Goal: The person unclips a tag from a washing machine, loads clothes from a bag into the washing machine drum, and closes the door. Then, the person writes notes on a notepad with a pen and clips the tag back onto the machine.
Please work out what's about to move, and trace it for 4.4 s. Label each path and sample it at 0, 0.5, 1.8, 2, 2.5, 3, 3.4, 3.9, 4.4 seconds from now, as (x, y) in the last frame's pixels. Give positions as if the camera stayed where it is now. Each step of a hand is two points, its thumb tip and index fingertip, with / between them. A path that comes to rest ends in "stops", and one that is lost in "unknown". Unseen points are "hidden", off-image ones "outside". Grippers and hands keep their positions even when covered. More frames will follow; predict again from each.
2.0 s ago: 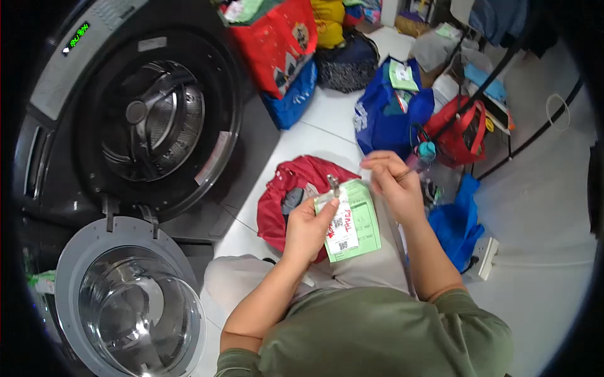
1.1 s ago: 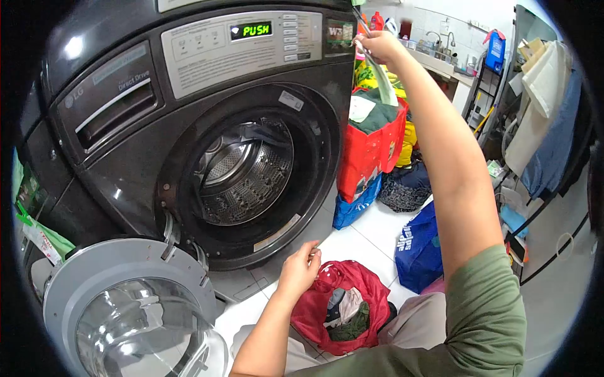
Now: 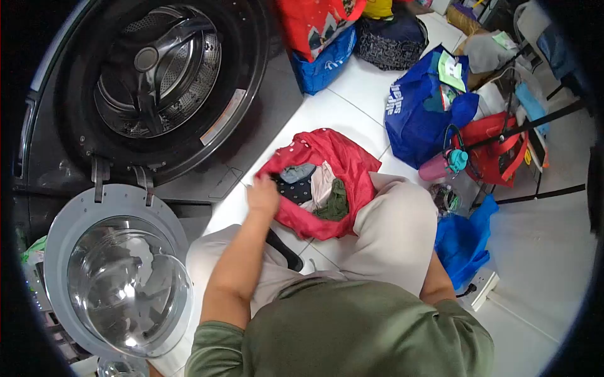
pale pink garment: (322, 184) (322, 184) (322, 184) (309, 184) (230, 160) hidden hidden hidden hidden
off-white garment: hidden hidden (247, 205) (247, 205) (247, 205) (298, 184) (208, 170) (205, 163) (132, 114)
left hand: (272, 192)/(270, 187) (304, 200)/(299, 170) (151, 159)/(142, 154) (158, 154)/(154, 147) (160, 141)/(153, 135) (143, 162)/(139, 154) (215, 168)/(207, 141) (157, 155)/(169, 169) (158, 145)/(148, 144)
right hand: (411, 218)/(418, 218) (443, 189)/(439, 193) (185, 107)/(184, 97) (319, 195)/(316, 189) (209, 147)/(217, 131) (308, 190)/(311, 185) (210, 115)/(216, 123) (268, 96)/(271, 92) (176, 76)/(177, 53)

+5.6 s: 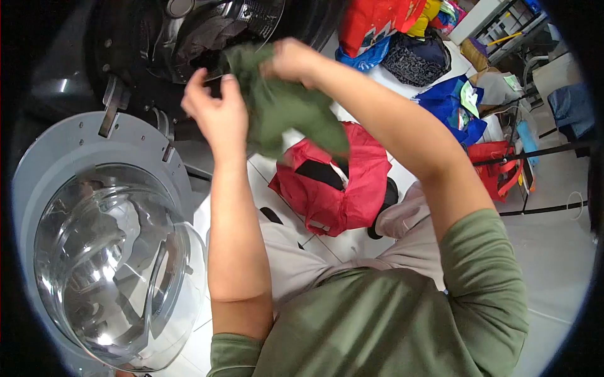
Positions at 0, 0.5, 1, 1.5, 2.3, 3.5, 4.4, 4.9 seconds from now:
olive green garment: (281, 106) (218, 40) (218, 40) hidden hidden hidden hidden hidden
black garment with strap: (319, 173) (315, 172) (345, 111) (215, 45) hidden hidden hidden hidden
light blue-grey garment: hidden hidden (315, 184) (315, 184) (325, 179) (225, 21) stops
red and navy garment: hidden hidden hidden hidden hidden (360, 150) (329, 105) (298, 86)
left hand: (230, 79)/(203, 75) (222, 83)/(216, 74) (327, 114)/(313, 78) (199, 75)/(162, 81) (221, 76)/(232, 73) (331, 148)/(335, 125) (321, 98)/(314, 69) (196, 74)/(203, 70)
right hand: (264, 68)/(266, 60) (326, 189)/(324, 179) (365, 33)/(346, 21) outside (335, 179)/(334, 174) (371, 145)/(372, 138) (351, 116)/(345, 77) (375, 83)/(378, 84)

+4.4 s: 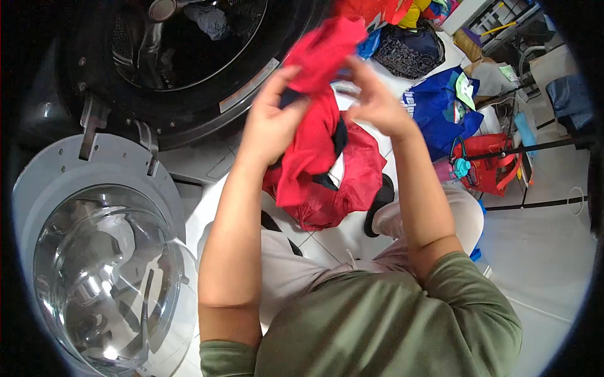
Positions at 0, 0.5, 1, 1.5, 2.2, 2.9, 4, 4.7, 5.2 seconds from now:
red and navy garment: (313, 108) (279, 90) (209, 19) (195, 30) (195, 30) (195, 30) hidden hidden hidden
white garment: (336, 172) (336, 172) (336, 172) (332, 156) (333, 107) (220, 26) stops
dark green and leopard-print garment: hidden hidden (307, 174) (307, 174) (307, 174) (307, 174) (367, 106) (186, 31) (186, 31)
left hand: (305, 101)/(295, 69) (171, 84)/(179, 79) (209, 70)/(170, 58) (214, 84)/(214, 72) (272, 90)/(284, 88) (190, 85)/(177, 79) (339, 138)/(319, 85) (179, 95)/(155, 88) (180, 92)/(175, 84)
right hand: (338, 119)/(331, 75) (365, 81)/(368, 81) (221, 24)/(212, 19) (330, 168)/(335, 161) (403, 49)/(386, 33) (246, 105)/(248, 99) (377, 59)/(366, 41) (260, 106)/(261, 104) (321, 164)/(316, 156)

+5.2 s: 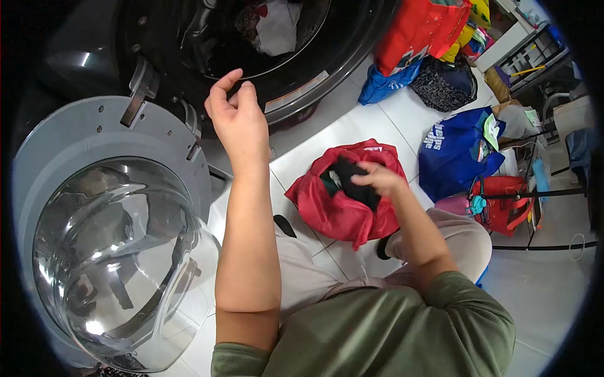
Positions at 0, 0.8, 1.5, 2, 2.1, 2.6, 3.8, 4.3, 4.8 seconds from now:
small black garment: (356, 181) (228, 32) hidden hidden hidden hidden hidden hidden hidden
teal waffle-knit garment: (329, 181) (329, 181) (399, 136) (314, 82) (314, 82) (314, 82) (289, 62) (259, 36) (259, 36)
small white garment: hidden hidden (352, 188) (339, 186) (348, 188) (382, 89) (247, 82) (213, 57) (213, 57)
left hand: (247, 83)/(241, 74) (260, 59)/(229, 61) (379, 142)/(365, 113) (303, 77)/(286, 65) (316, 84)/(308, 74) (374, 157)/(362, 109) (224, 91)/(213, 86) (235, 86)/(229, 78) (274, 80)/(274, 74)
right hand: (356, 182)/(351, 173) (343, 166)/(352, 163) (412, 113)/(405, 93) (343, 198)/(347, 196) (350, 184)/(353, 182) (436, 77)/(420, 66) (271, 100)/(284, 70) (302, 91)/(301, 89) (375, 172)/(378, 172)

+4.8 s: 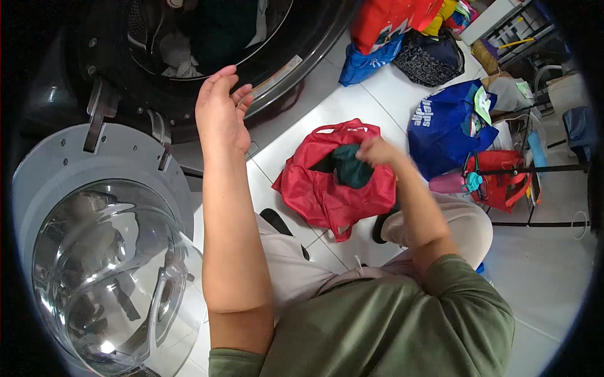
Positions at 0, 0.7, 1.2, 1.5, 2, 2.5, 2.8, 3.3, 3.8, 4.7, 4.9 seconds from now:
teal knit garment: (350, 165) (316, 86) (160, 15) (160, 15) (160, 15) (160, 15) (160, 15) (160, 15) hidden hidden hidden
lavender garment: hidden (354, 164) (354, 164) (354, 162) (382, 56) (343, 111) (322, 137) (329, 135) (207, 24) (221, 4) (221, 4)
black trousers: hidden (326, 165) (326, 165) (326, 165) (326, 165) (326, 165) (326, 165) (326, 165) (326, 165) (326, 159) (385, 105)
left hand: (231, 74)/(233, 68) (288, 77)/(288, 56) (222, 65)/(195, 59) (245, 71)/(240, 63) (344, 122)/(326, 99) (263, 57)/(222, 34) (263, 55)/(276, 48) (298, 70)/(289, 62) (189, 80)/(159, 73) (282, 84)/(281, 74) (335, 120)/(310, 60)
right hand: (361, 156)/(364, 155) (312, 75)/(293, 46) (285, 118)/(288, 111) (364, 173)/(365, 172) (460, 80)/(455, 83) outside (349, 111)/(356, 49) (379, 109)/(365, 99) outside (337, 164)/(352, 163) (413, 90)/(416, 99)

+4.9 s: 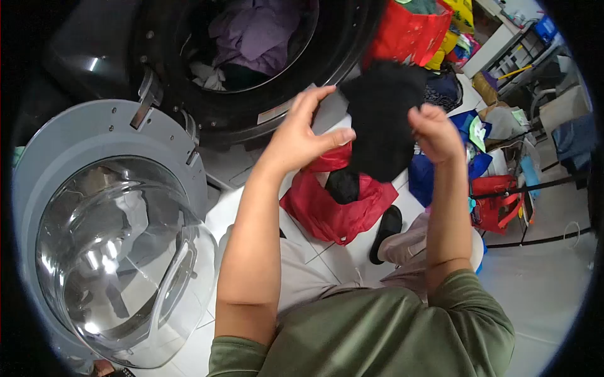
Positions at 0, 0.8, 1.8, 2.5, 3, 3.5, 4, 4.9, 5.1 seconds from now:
black trousers: (382, 121) (389, 137) (406, 76) (378, 145) (364, 175) (367, 164) (419, 163) (398, 152) (376, 164)
left hand: (345, 135)/(329, 87) (339, 109)/(341, 104) (305, 98)/(321, 94) (312, 104)/(333, 95) (334, 106)/(337, 91) (309, 97)/(342, 103) (334, 111)/(358, 114) (287, 103)/(292, 96) (297, 93)/(310, 93)
right hand: (407, 114)/(409, 122) (493, 83)/(485, 68) (518, 3)/outside (434, 131)/(427, 134) (371, 125)/(378, 104) (406, 124)/(389, 121) (470, 137)/(458, 113) (498, 126)/(479, 120) (459, 106)/(441, 111)

